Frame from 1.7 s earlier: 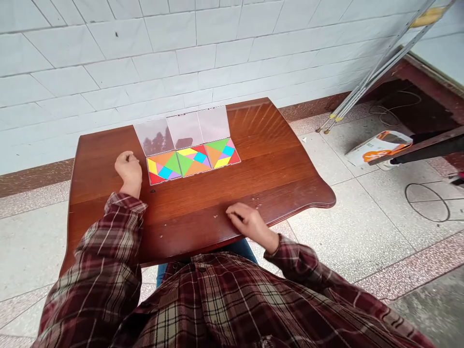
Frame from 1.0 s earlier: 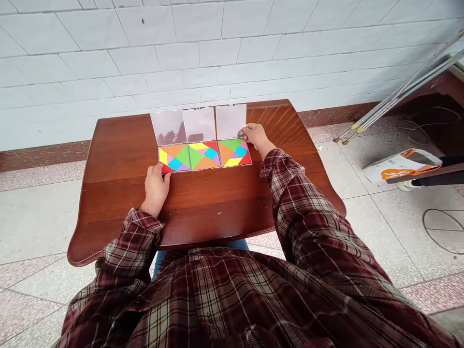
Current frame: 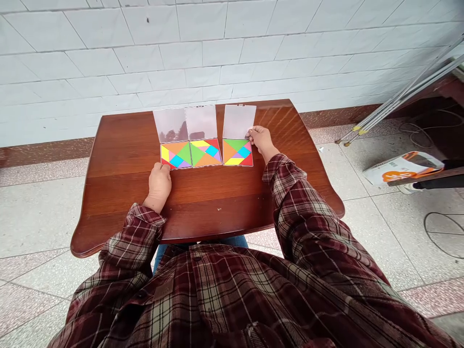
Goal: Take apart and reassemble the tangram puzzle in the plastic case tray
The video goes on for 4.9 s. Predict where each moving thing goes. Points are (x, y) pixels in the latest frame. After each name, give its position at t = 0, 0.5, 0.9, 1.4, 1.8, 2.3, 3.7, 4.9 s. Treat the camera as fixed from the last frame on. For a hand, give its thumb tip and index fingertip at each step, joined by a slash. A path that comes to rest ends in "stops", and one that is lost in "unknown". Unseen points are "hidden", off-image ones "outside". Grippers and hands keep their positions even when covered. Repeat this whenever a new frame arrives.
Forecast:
clear plastic tangram case: (238, 138) (240, 137) (235, 169) (194, 186) stops
yellow parallelogram piece: (233, 161) (233, 161) (233, 161) (233, 161) (197, 217) (197, 219) (235, 205) (235, 205)
blue square piece: (244, 152) (244, 152) (244, 152) (244, 152) (244, 152) hidden (202, 209) (244, 193)
small purple triangle piece: (238, 156) (238, 156) (238, 156) (238, 156) (238, 156) (238, 156) (238, 156) (196, 214)
left hand: (167, 172)/(171, 174) (167, 173)/(171, 173) (188, 184)/(190, 179) (175, 184)/(176, 181) stops
right hand: (248, 131)/(249, 132) (251, 131)/(252, 132) (247, 157)/(248, 159) (209, 181)/(205, 173) (200, 228)/(193, 213) (200, 225)/(196, 215) (205, 212)/(205, 204) (197, 215)/(196, 207)

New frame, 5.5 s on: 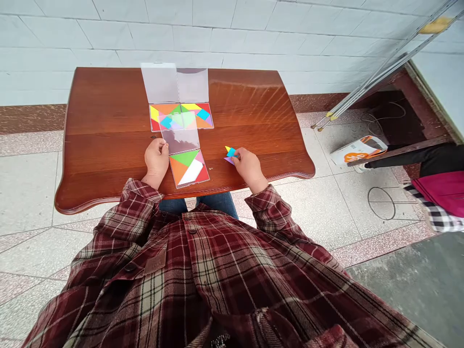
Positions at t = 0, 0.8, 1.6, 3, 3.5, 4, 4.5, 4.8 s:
small pink triangle piece: (199, 157) (200, 154) (227, 150) stops
large green triangle piece: (186, 158) (186, 158) (186, 158) (230, 139) (241, 143) stops
large orange triangle piece: (178, 170) (178, 170) (178, 170) (178, 170) (178, 170) (178, 170) (248, 140) (249, 145)
right hand: (233, 158)/(233, 157) (202, 153)/(200, 150) (195, 164)/(191, 157) (236, 139)/(238, 140) (234, 152)/(236, 148) (179, 176)/(182, 164) (250, 137)/(254, 142) (256, 145)/(257, 145)

